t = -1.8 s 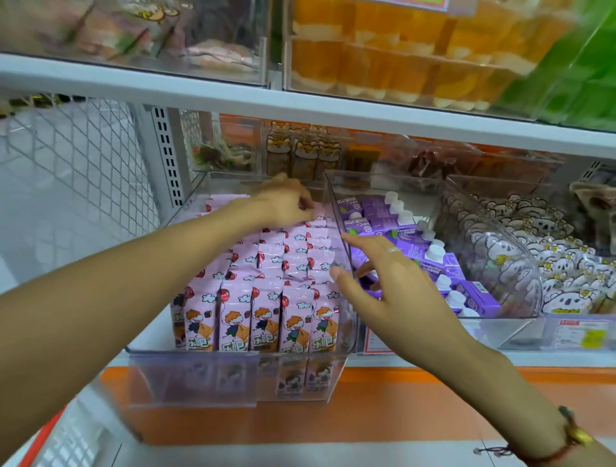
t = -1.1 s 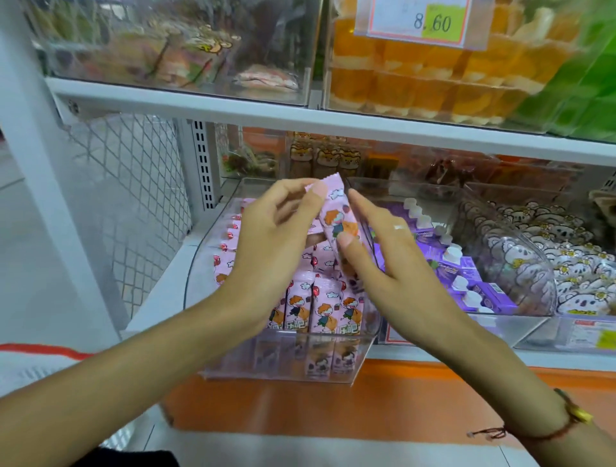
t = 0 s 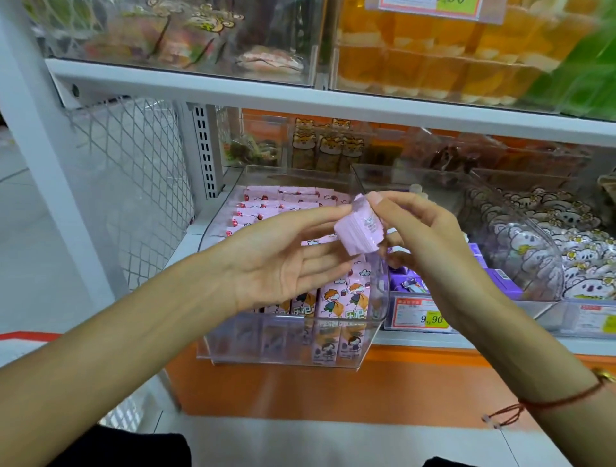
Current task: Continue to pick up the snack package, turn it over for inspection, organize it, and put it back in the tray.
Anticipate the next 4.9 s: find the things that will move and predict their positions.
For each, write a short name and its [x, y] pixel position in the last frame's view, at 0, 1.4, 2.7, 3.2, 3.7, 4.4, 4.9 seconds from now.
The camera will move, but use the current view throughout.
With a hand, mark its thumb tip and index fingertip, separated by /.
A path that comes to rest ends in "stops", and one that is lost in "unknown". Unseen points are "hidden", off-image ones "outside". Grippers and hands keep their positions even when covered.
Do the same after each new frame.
pink cartoon snack package: [360, 227] [318, 169] hidden hidden hidden hidden hidden
pink cartoon snack package: hidden hidden [349, 204] [339, 184] [341, 211] [338, 212] [339, 224]
left hand: [353, 216]/[363, 224] [304, 176]/[291, 154] [348, 195]/[342, 196] [328, 155]/[329, 154] [314, 185]/[319, 157] [337, 220]/[342, 203] [333, 211]/[344, 214]
right hand: [371, 194]/[366, 191] [372, 223]/[392, 193] [373, 246]/[366, 221] [399, 222]/[385, 219] [334, 210]/[329, 193] [346, 209]/[356, 165] [349, 193]/[348, 188]

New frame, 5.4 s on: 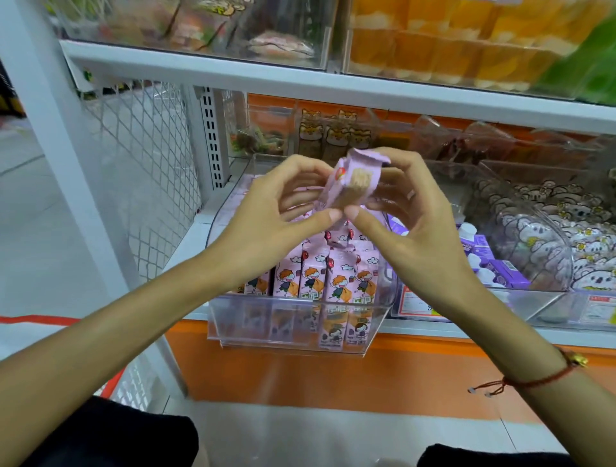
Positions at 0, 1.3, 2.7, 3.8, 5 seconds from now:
pink cartoon snack package: [348, 185] [334, 180] hidden hidden hidden
pink cartoon snack package: hidden hidden [356, 198] [357, 206] [347, 221]
left hand: [339, 217]/[338, 179] [339, 188]/[329, 157] [358, 179]/[359, 180] [370, 242]/[347, 199] [342, 202]/[353, 217]
right hand: [343, 210]/[359, 159] [387, 218]/[377, 215] [389, 232]/[375, 207] [356, 195]/[351, 202] [358, 193]/[346, 188]

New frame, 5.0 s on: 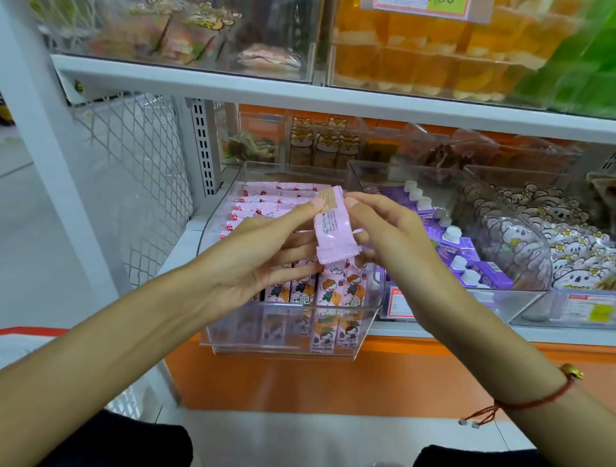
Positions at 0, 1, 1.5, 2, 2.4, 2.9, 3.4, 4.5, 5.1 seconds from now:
pink cartoon snack package: [334, 226] [314, 192] [333, 196] [320, 181] [333, 194] [348, 212] hidden hidden hidden
pink cartoon snack package: hidden hidden hidden hidden hidden hidden [348, 220] [351, 212] [348, 207]
left hand: [329, 208]/[339, 223] [310, 218]/[313, 184] [315, 207]/[312, 175] [320, 181]/[308, 153] [340, 198]/[340, 169] [350, 207]/[328, 222] [347, 215]/[342, 211] [355, 251]/[343, 205] [350, 239]/[345, 203]
right hand: [345, 200]/[334, 195] [319, 235]/[337, 167] [356, 199]/[359, 167] [375, 228]/[378, 208] [376, 236]/[367, 217] [373, 242]/[366, 217] [372, 251]/[366, 214] [341, 210]/[344, 204] [344, 218]/[354, 188]

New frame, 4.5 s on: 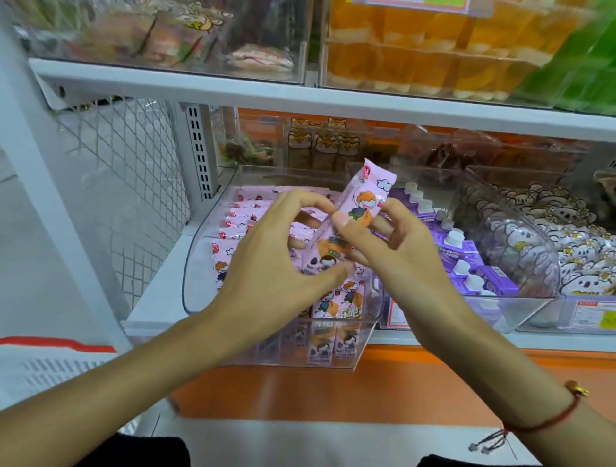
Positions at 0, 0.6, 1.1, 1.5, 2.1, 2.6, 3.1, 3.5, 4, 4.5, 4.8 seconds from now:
pink cartoon snack package: [346, 220] [343, 214] [345, 240] [342, 239] [333, 214] [347, 226] [324, 199] [349, 209] [327, 204] [334, 197] hidden
left hand: [352, 261]/[338, 212] [346, 249]/[340, 210] [340, 224]/[349, 241] unknown
right hand: [336, 218]/[340, 210] [339, 227]/[349, 195] [354, 211]/[347, 207] [353, 215]/[352, 199] [340, 227]/[347, 185] [342, 215]/[344, 186] [345, 227]/[346, 188] [392, 213]/[385, 187] [373, 246]/[367, 225] [371, 257]/[365, 225] [372, 256]/[366, 224]

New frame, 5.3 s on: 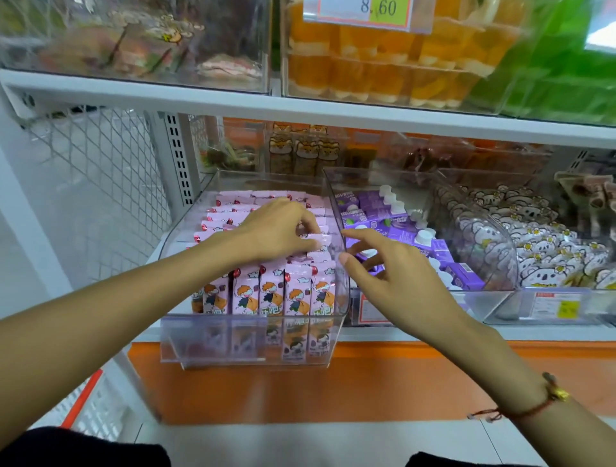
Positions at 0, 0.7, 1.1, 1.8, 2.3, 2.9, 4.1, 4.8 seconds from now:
pink cartoon snack package: [320, 244] [282, 211] [314, 205] [302, 204] [309, 229] [300, 199] [397, 186] [321, 234]
left hand: [325, 240]/[319, 237] [260, 180]/[269, 169] [318, 245]/[297, 210] [305, 227]/[303, 189] [309, 221]/[317, 224] [303, 218]/[298, 184] [333, 287]/[317, 242] [327, 286]/[317, 251]
right hand: [339, 253]/[335, 229] [284, 226]/[280, 191] [311, 209]/[311, 197] [309, 210]/[309, 192] [315, 205]/[314, 191] [303, 209]/[316, 173] [406, 174]/[412, 169] [313, 233]/[317, 218]

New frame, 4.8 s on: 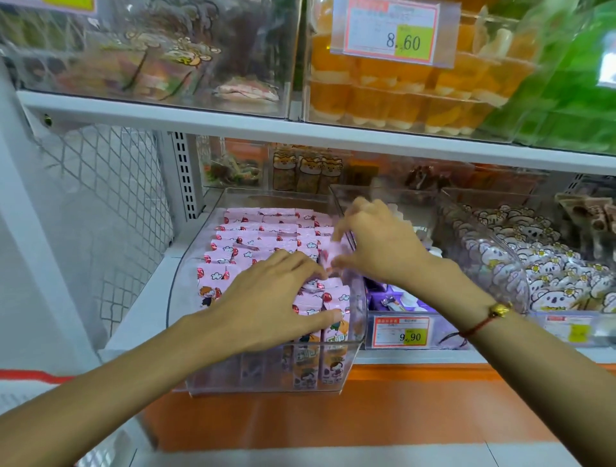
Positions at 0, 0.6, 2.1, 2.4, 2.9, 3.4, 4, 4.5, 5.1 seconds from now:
pink cartoon snack package: hidden [334, 281] [317, 224] [325, 256] [319, 232] [332, 226] [370, 225] [334, 269] hidden
pink cartoon snack package: [335, 337] [335, 337] [335, 337] [335, 337] [335, 337] [335, 337] [335, 337] [335, 337] [339, 270]
left hand: [343, 310]/[329, 272] [335, 270]/[332, 277] [321, 247]/[317, 207] [326, 252]/[340, 264] [316, 253]/[321, 213] [320, 244]/[330, 234] [346, 304]/[338, 268] [339, 299]/[331, 288] [340, 232]/[342, 223]
right hand: [326, 253]/[329, 239] [353, 272]/[347, 250] [322, 226]/[314, 205] [321, 225]/[332, 238] [320, 238]/[321, 197] [343, 226]/[340, 204] [379, 217]/[397, 190] [331, 260]/[326, 236] [339, 257]/[332, 229]

